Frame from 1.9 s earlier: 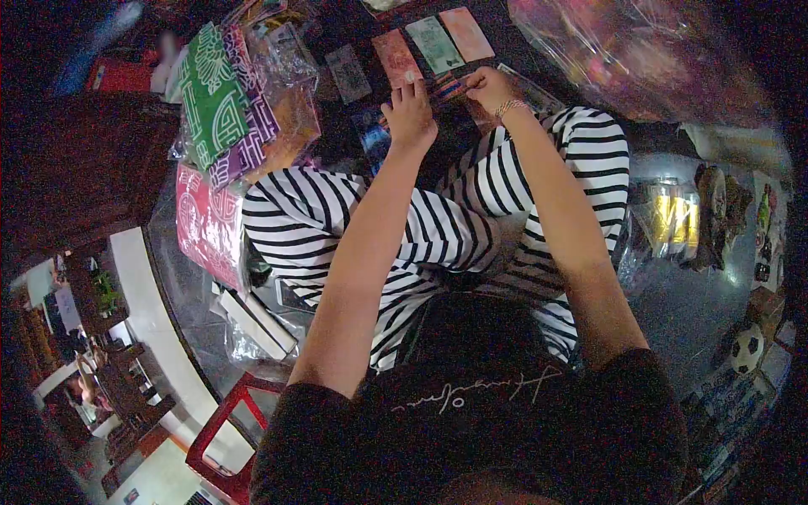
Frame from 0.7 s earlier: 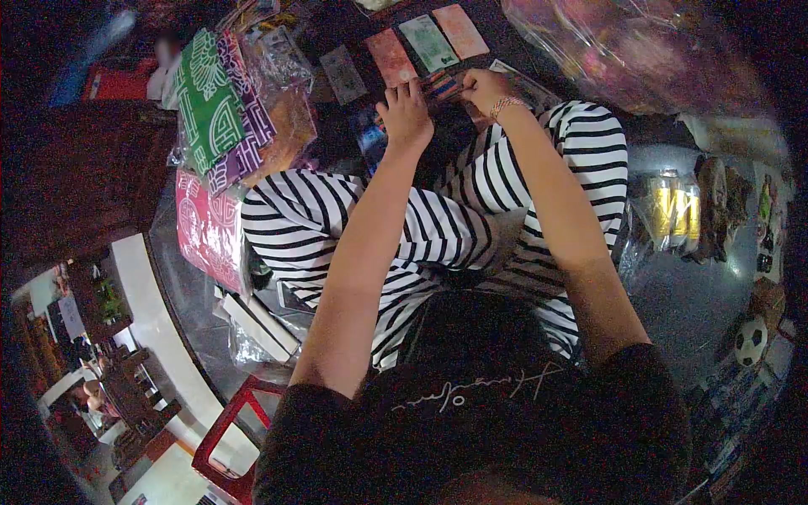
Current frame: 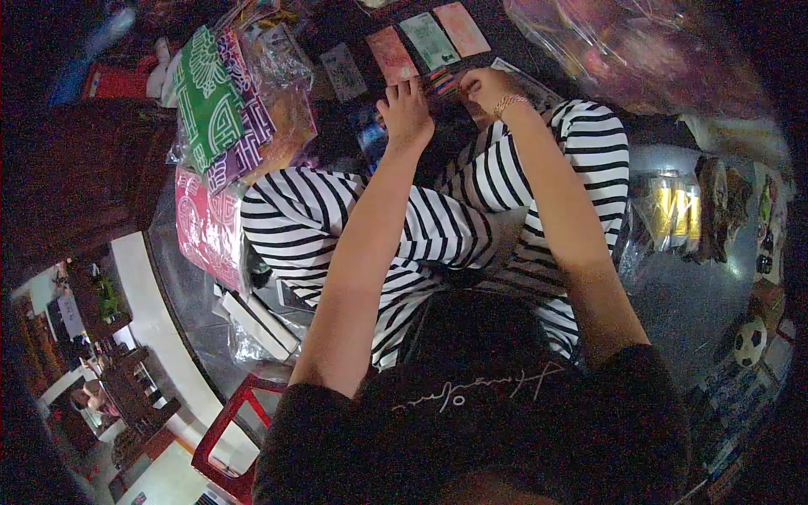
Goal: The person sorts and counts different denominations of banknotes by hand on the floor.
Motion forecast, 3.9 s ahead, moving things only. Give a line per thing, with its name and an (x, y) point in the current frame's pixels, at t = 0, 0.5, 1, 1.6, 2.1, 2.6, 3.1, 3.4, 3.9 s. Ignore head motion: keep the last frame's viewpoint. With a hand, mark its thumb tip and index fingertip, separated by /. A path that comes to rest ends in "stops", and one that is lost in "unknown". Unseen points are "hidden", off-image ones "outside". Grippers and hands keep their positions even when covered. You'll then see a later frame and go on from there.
right hand: (469, 93)/(466, 86) (466, 94)/(462, 84) (458, 95)/(457, 85) (454, 94)/(454, 84) (454, 88)/(458, 82) (453, 93)/(442, 65) (445, 91)/(441, 55) (439, 89)/(435, 45) (447, 94)/(430, 53)

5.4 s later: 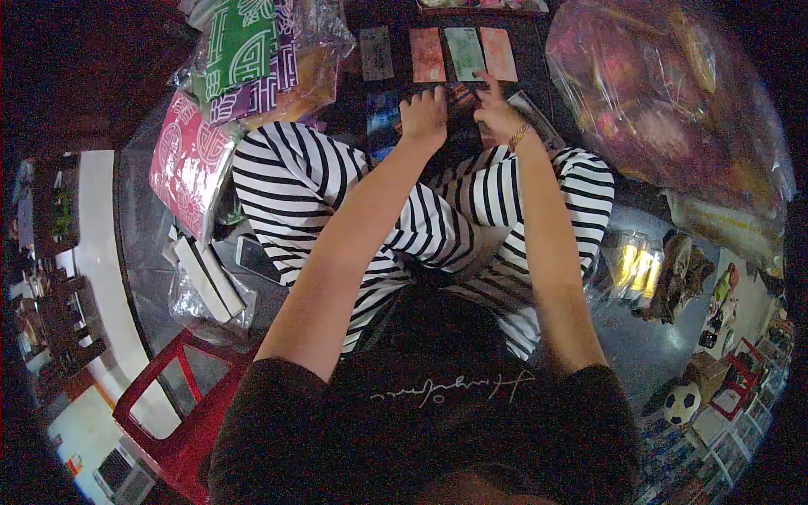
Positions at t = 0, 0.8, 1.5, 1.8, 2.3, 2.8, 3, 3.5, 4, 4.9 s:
right hand: (473, 115)/(478, 76) (459, 98)/(476, 78) (461, 103)/(475, 91) (465, 105)/(476, 90) (472, 104)/(477, 90) (476, 124)/(469, 103) (478, 121)/(475, 94) (473, 123)/(470, 90) (469, 121)/(468, 104) (465, 117)/(473, 110)

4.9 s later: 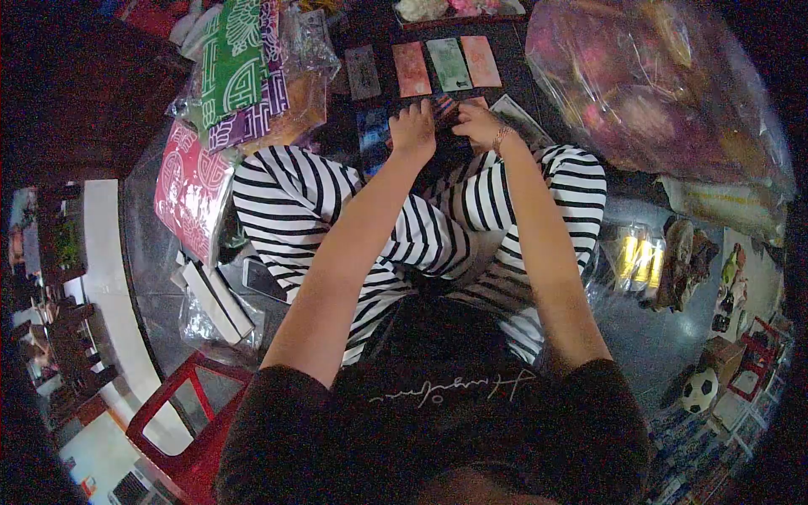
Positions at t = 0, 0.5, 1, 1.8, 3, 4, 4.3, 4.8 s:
thick stack of mixed banknotes: (437, 112) (438, 112) (441, 109) (441, 113) (442, 113) (435, 134) (439, 132) (442, 130)
left hand: (426, 122)/(421, 103) (424, 127)/(421, 105) (428, 127)/(427, 105) (433, 128)/(424, 113) (436, 132)/(425, 113) (435, 119)/(438, 115) (438, 111)/(437, 101) (440, 113)/(438, 104)
right hand: (453, 126)/(460, 119) (452, 131)/(453, 120) (453, 123)/(446, 106) (447, 131)/(447, 110) (445, 117)/(453, 117) (441, 119)/(452, 124) (441, 114)/(451, 105) (441, 110)/(447, 108)

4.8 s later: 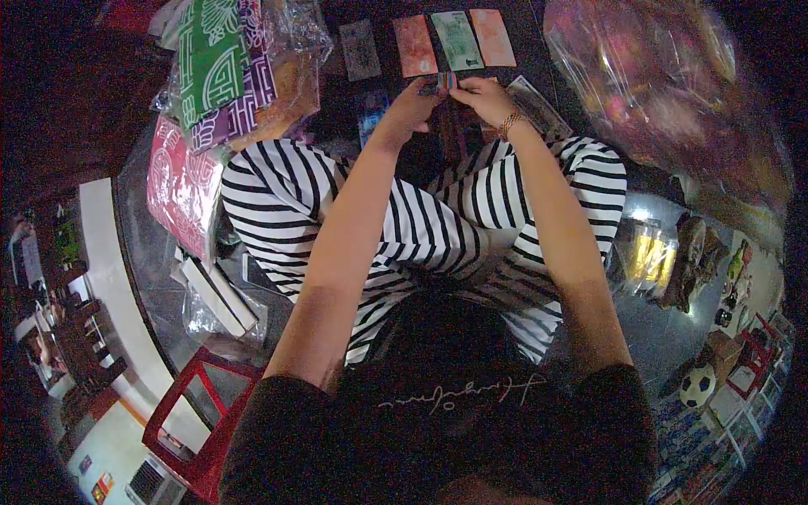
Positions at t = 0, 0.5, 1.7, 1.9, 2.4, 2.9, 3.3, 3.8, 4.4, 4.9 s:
left hand: (448, 98)/(445, 85) (447, 88)/(437, 80) (444, 80)/(442, 81) (444, 81)/(445, 83) (443, 80)/(441, 82) (440, 76)/(435, 77) (447, 74)/(431, 73) (452, 74)/(437, 76) (454, 84)/(439, 77) (450, 90)/(436, 88)
right hand: (449, 93)/(455, 89) (453, 96)/(459, 87) (458, 105)/(463, 84) (456, 108)/(458, 87) (454, 108)/(461, 85) (452, 109)/(457, 84) (452, 100)/(460, 76) (460, 100)/(467, 83) stops

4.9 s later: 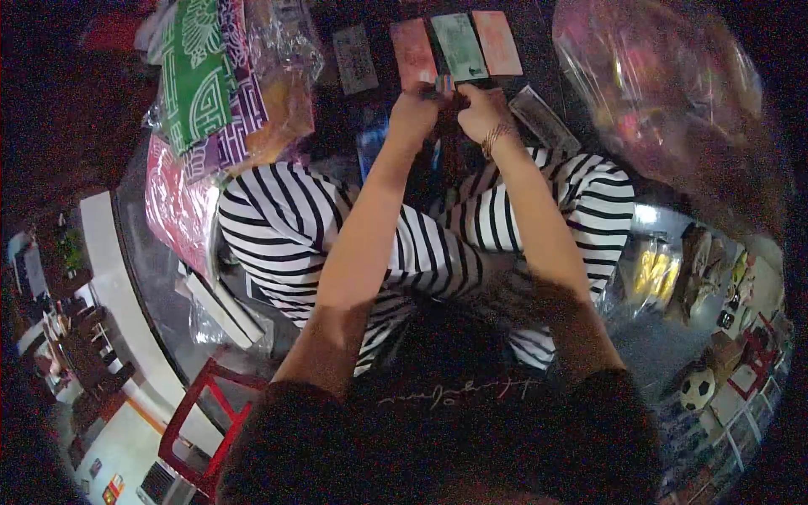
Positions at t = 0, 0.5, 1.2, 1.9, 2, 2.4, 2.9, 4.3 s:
thick stack of mixed banknotes: (448, 121) (450, 120) (449, 121) (436, 125) (435, 128) stops
left hand: (452, 106)/(437, 101) (456, 94)/(441, 88) (438, 103)/(440, 90) (426, 111)/(427, 105) (427, 113)/(424, 108) (424, 102)/(411, 104) (364, 112)/(342, 113) (369, 108)/(360, 110)
right hand: (469, 112)/(462, 92) (464, 110)/(463, 95) (465, 117)/(468, 104) (450, 129)/(454, 129) (449, 140)/(458, 127) (454, 136)/(462, 114) (534, 111)/(553, 86) (531, 94)/(557, 81)

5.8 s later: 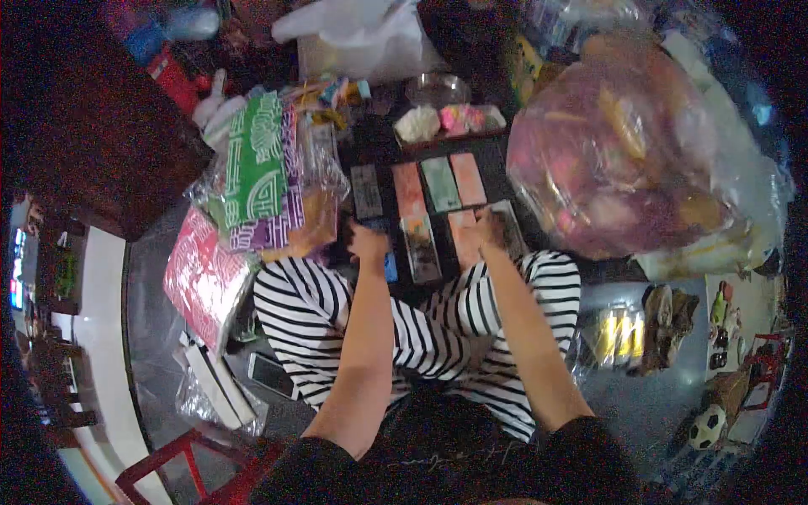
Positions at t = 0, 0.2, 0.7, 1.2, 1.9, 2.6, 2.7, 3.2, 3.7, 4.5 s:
left hand: (378, 233)/(347, 221) (381, 234)/(350, 223) (381, 233)/(347, 221) (394, 245)/(360, 225) (426, 249)/(405, 231) (443, 250)/(404, 226) (443, 250)/(404, 226) (446, 250)/(406, 226) (408, 246)/(383, 225) (398, 243)/(395, 239)
right hand: (463, 229)/(477, 215) (473, 235)/(482, 225) (479, 265)/(491, 257) (547, 256)/(547, 248) unknown

